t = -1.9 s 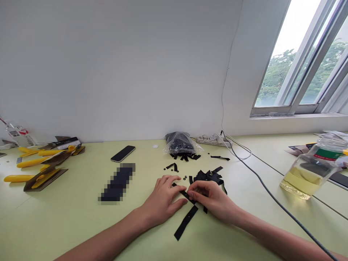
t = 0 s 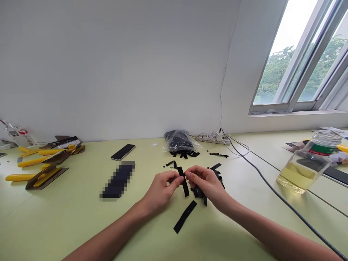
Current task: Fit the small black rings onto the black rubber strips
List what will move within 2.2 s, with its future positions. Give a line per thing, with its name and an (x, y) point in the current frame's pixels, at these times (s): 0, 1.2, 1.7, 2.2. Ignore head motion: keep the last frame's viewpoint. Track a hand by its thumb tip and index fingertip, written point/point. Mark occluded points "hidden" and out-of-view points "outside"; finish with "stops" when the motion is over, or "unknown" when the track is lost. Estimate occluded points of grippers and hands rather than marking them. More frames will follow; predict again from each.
left hand: (184, 177)/(182, 187) (184, 175)/(182, 178) stops
right hand: (186, 171)/(186, 176) (184, 174)/(181, 176) (185, 175)/(181, 180) (183, 179)/(183, 182)

